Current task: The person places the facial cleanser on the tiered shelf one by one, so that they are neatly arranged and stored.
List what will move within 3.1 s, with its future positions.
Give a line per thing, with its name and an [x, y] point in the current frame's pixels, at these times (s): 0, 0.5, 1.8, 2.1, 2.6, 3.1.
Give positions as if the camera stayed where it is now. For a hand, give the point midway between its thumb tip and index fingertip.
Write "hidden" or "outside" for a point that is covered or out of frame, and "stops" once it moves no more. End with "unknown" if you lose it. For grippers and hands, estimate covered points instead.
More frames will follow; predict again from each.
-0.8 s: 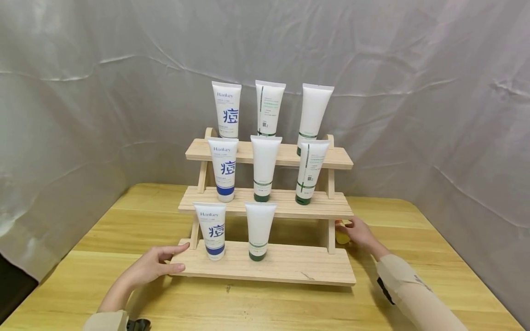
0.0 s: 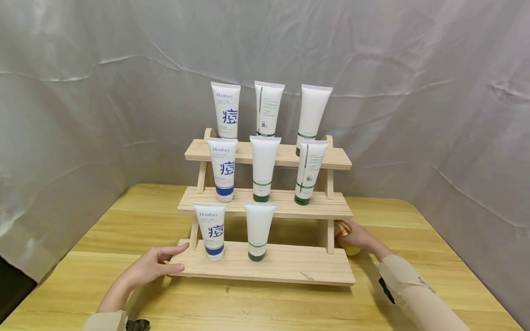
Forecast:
yellow facial cleanser tube: [346, 239] [351, 241] [380, 215] [380, 212] [361, 217] [331, 222]
right hand: [337, 229] [343, 231] [377, 213] [378, 214] [357, 223] [328, 230]

